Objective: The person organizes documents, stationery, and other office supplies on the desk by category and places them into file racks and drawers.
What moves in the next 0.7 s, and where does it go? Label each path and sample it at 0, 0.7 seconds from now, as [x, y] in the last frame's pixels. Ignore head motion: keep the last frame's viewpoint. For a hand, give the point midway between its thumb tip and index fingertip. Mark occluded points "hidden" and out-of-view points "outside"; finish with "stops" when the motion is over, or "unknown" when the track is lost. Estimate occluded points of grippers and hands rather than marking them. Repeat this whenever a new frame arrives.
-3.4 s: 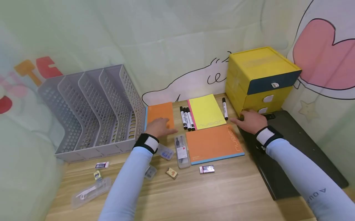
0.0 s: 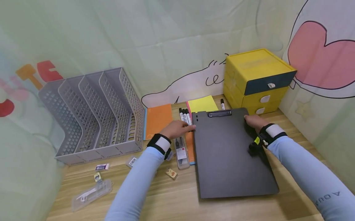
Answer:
black clipboard folder: [232, 152] [195, 132]
left hand: [185, 127] [164, 106]

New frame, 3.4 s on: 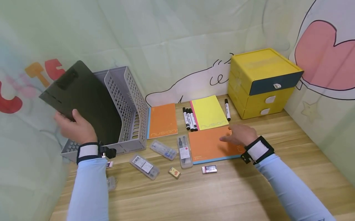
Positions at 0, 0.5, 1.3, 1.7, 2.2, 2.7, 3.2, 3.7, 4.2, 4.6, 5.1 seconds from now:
orange notebook with blue spine: [214, 144] [214, 144] [214, 144] [214, 144] [214, 144] [217, 144] [219, 143] [219, 144] [220, 144] [216, 133] [210, 120]
left hand: [64, 107] [61, 112] [172, 123] [185, 137] [185, 140] [187, 138] [187, 138] [189, 138] [187, 137] [183, 126] [184, 123]
right hand: [218, 134] [219, 134] [223, 140] [224, 140] [224, 141] [225, 135] [230, 132] [231, 130] [233, 130] [229, 121] [225, 115]

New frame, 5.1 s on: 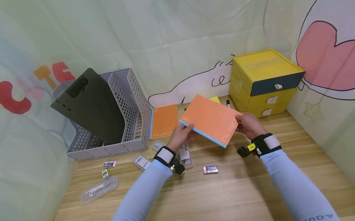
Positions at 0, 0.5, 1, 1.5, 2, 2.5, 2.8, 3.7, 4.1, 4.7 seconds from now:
orange notebook with blue spine: [211, 120] [197, 113] [168, 96] [120, 83] [89, 82] [116, 95] [122, 100] [126, 106] [128, 104] [126, 107]
left hand: [186, 124] [176, 114] [150, 103] [103, 91] [74, 92] [100, 99] [110, 104] [110, 107] [114, 94] [165, 105]
right hand: [226, 116] [220, 122] [220, 142] [219, 141] [217, 139] [217, 139] [218, 139] [217, 138] [218, 135] [221, 129]

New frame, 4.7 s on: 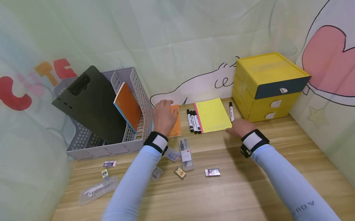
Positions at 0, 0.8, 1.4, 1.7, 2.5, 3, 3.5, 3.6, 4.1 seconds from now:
yellow notebook with pink spine: [213, 115] [213, 115] [213, 118] [215, 119] [218, 113] [208, 114] [202, 118] [199, 115] [170, 96]
left hand: [168, 105] [196, 128] [195, 131] [196, 130] [194, 124] [188, 114] [182, 113] [180, 112] [155, 102]
right hand: [223, 132] [224, 130] [224, 131] [226, 132] [224, 123] [217, 116] [214, 125] [214, 128] [217, 140]

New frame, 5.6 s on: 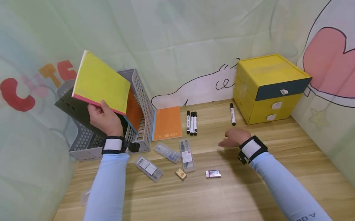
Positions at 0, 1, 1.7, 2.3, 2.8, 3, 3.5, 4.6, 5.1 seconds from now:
yellow notebook with pink spine: [101, 85] [131, 104] [128, 99] [133, 108] stops
orange notebook with blue spine: [168, 123] [168, 123] [168, 123] [168, 123] [173, 120] [174, 121] [174, 120] [174, 113] [198, 111]
left hand: [97, 98] [123, 121] [133, 105] [166, 128] [171, 133] [166, 133] [159, 129] [155, 116] [175, 115]

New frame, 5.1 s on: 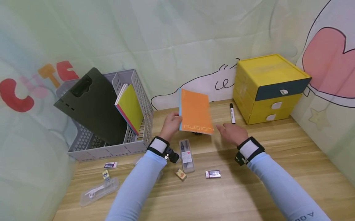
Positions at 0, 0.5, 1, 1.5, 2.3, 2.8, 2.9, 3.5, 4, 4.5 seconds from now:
orange notebook with blue spine: [196, 112] [207, 114] [201, 119] [197, 114] [145, 78] [101, 66] [93, 65] [105, 80] [125, 96] [133, 106]
left hand: [175, 115] [184, 120] [181, 116] [177, 113] [136, 92] [101, 87] [94, 87] [103, 95] [119, 105] [128, 120]
right hand: [213, 126] [215, 126] [213, 126] [215, 134] [216, 137] stops

